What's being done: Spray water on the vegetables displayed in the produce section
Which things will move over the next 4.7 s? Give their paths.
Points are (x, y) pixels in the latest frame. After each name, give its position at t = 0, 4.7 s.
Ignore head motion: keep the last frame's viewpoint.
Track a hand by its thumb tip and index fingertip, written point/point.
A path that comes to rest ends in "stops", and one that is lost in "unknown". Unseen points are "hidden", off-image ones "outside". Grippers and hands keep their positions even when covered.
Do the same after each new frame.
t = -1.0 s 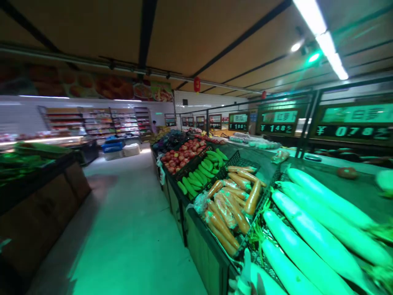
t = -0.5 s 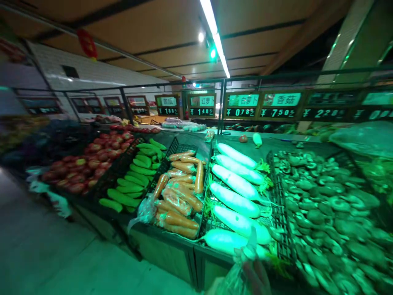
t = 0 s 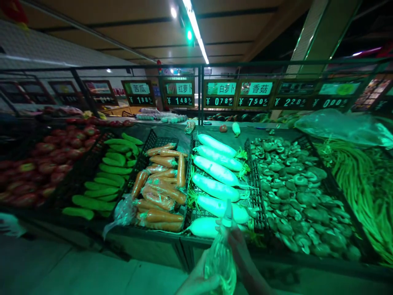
clear spray bottle with white nozzle: (221, 256) (127, 234)
left hand: (216, 278)/(225, 249) (132, 222)/(140, 210)
right hand: (220, 226)/(220, 214) (124, 219)/(129, 207)

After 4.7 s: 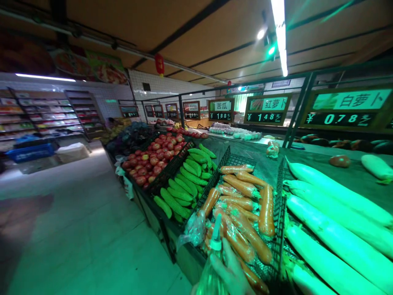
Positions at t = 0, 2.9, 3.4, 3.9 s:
clear spray bottle with white nozzle: (212, 275) hidden (180, 216) (145, 193)

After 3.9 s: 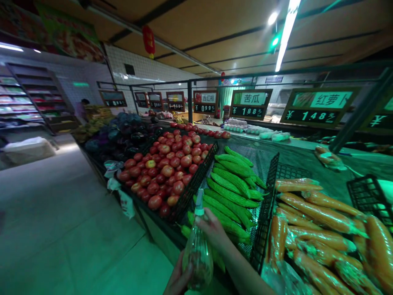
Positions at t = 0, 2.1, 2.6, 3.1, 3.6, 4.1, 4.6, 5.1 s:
clear spray bottle with white nozzle: (198, 250) (89, 212) (134, 186) (147, 183) (95, 182) (44, 196) (61, 177) (79, 161)
right hand: (198, 218)/(196, 214) (85, 199)/(90, 200) (140, 175)/(147, 175) (156, 175)/(164, 174) (104, 170)/(116, 170) (43, 180)/(58, 179) (59, 172)/(69, 170) (77, 158)/(83, 158)

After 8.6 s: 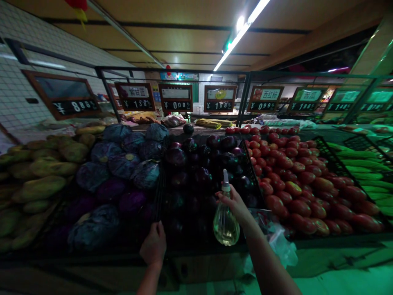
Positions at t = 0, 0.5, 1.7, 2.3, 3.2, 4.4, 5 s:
clear spray bottle with white nozzle: (226, 218) (194, 253) (210, 239) stops
left hand: (160, 223)/(158, 226) (187, 265)/(183, 239) (220, 256)/(206, 222) (215, 248)/(204, 223) stops
right hand: (219, 193)/(222, 187) (181, 233)/(182, 218) (203, 227)/(206, 209) (202, 223)/(204, 221) stops

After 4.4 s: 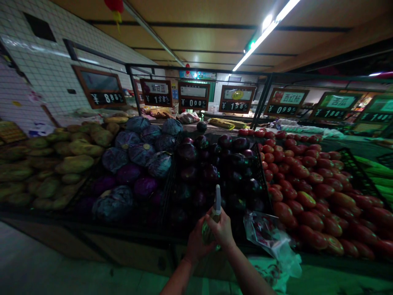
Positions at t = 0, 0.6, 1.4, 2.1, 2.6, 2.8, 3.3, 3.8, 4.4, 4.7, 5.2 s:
right hand: (207, 215)/(210, 215) (207, 215)/(210, 215) (206, 215)/(211, 215) (207, 215)/(210, 215) (207, 216)/(210, 216) (207, 216)/(210, 216) (207, 216)/(210, 215) (207, 215)/(210, 215) (207, 215)/(210, 215) (207, 215)/(211, 215) (207, 214)/(215, 200)

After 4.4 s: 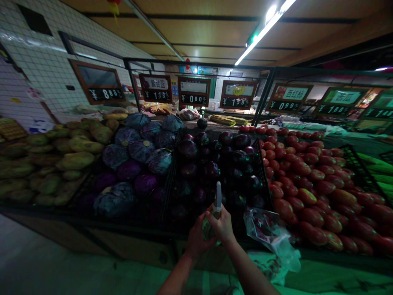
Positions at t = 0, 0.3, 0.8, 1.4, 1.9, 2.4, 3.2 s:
right hand: (207, 212)/(211, 212) (207, 211)/(211, 212) (207, 210)/(216, 197) stops

